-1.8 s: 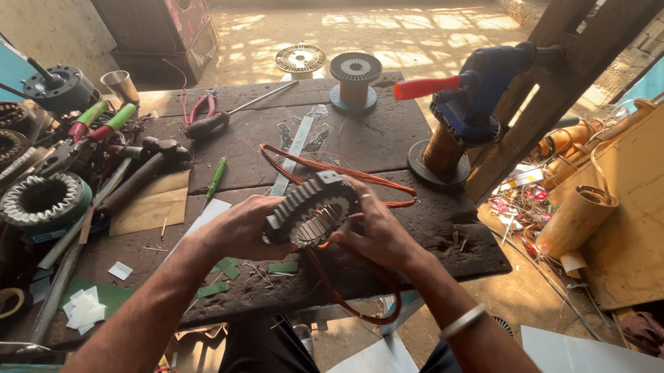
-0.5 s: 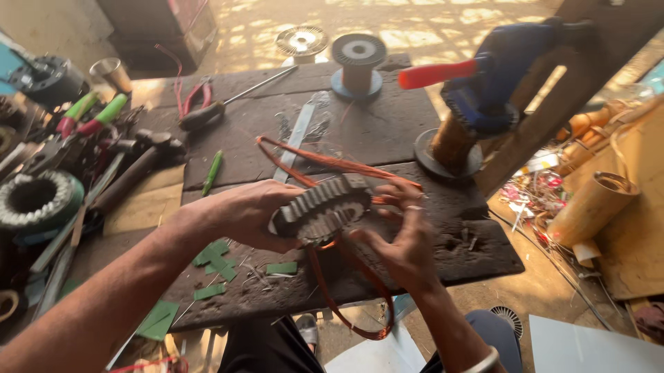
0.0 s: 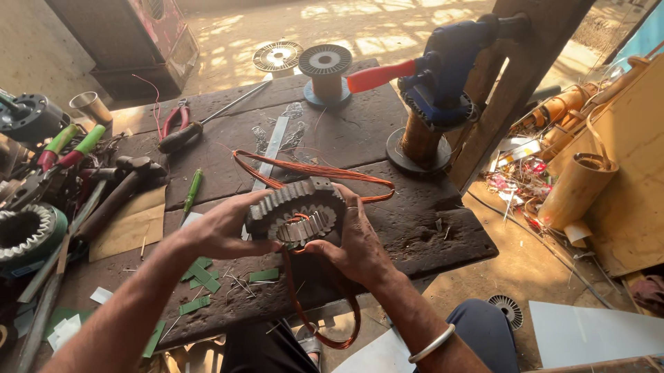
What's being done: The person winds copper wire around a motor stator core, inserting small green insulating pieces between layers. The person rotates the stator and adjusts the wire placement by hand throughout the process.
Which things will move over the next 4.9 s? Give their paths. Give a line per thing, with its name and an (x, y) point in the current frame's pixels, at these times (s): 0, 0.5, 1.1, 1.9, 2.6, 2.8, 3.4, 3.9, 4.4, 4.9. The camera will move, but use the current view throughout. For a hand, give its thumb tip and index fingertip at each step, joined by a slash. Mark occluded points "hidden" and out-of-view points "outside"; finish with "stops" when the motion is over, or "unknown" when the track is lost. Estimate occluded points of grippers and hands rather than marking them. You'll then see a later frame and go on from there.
grey ribbed stator core: (297, 214) (282, 223) (263, 235) (278, 228) (286, 216) (288, 222) (289, 222) stops
left hand: (277, 248)/(286, 204) (284, 247)/(266, 218) (265, 266)/(249, 236) (272, 264)/(252, 249) (276, 260)/(269, 232) (275, 262)/(268, 234) (278, 261)/(267, 236) (282, 260)/(272, 232) (295, 255)/(274, 227) (293, 255)/(275, 224)
right hand: (305, 249)/(334, 185) (297, 253)/(319, 182) (282, 252)/(296, 212) (283, 299)/(285, 279) (284, 291)/(287, 229) (278, 285)/(293, 235) (293, 262)/(291, 243) (308, 268)/(297, 229) (295, 323)/(302, 292) (329, 351)/(333, 337)

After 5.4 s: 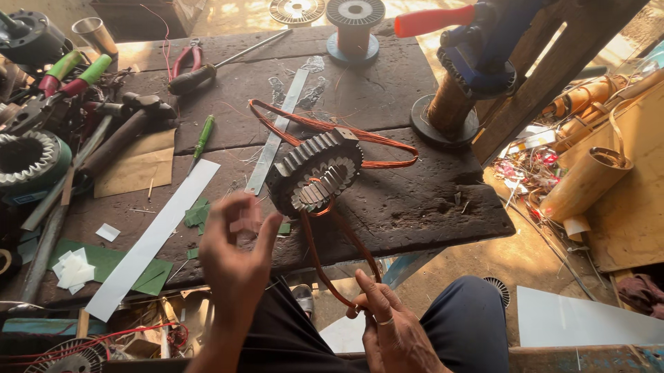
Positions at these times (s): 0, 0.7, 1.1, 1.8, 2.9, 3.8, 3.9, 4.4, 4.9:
left hand: (286, 221)/(261, 201) (362, 315)/(358, 307) (341, 291)/(348, 290) (326, 261)/(338, 271) (308, 223)/(256, 193) (321, 215)/(296, 180) (321, 214)/(296, 179) stops
right hand: (370, 322)/(365, 271) (372, 318)/(380, 267) (372, 318)/(368, 271) (363, 313)/(357, 301) (355, 320)/(357, 304) (391, 265)/(374, 276) (368, 286)/(372, 284) (316, 273)/(368, 247) (354, 248)/(336, 253)

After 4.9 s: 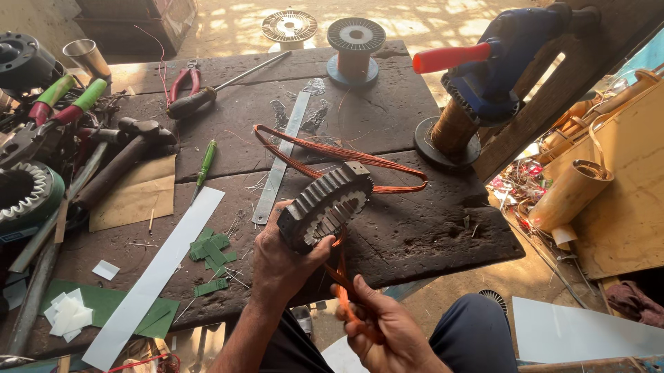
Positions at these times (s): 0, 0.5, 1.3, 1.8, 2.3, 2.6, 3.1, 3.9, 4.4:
grey ribbed stator core: (326, 207) (327, 209) (331, 191) (330, 197) (331, 207) (332, 205) (325, 202) (325, 201) (325, 210)
copper wire coil: (350, 291) (357, 297) (341, 238) (350, 246) (346, 245) (345, 244) (344, 235) (346, 230) (349, 234)
left hand: (330, 238)/(305, 207) (332, 240)/(308, 209) (327, 224)/(327, 198) (334, 223)/(325, 211) (314, 218)/(333, 200) (328, 223)/(346, 210) (326, 222)/(339, 209) (320, 207)/(330, 198) (317, 214)/(323, 207)
right hand: (366, 275)/(345, 279) (385, 341)/(362, 311) (347, 204)/(341, 226) (385, 228)/(372, 223) (352, 215)/(348, 216) (354, 215)/(349, 214) (346, 216)/(347, 211) (351, 219)/(357, 203) (349, 223)/(358, 203)

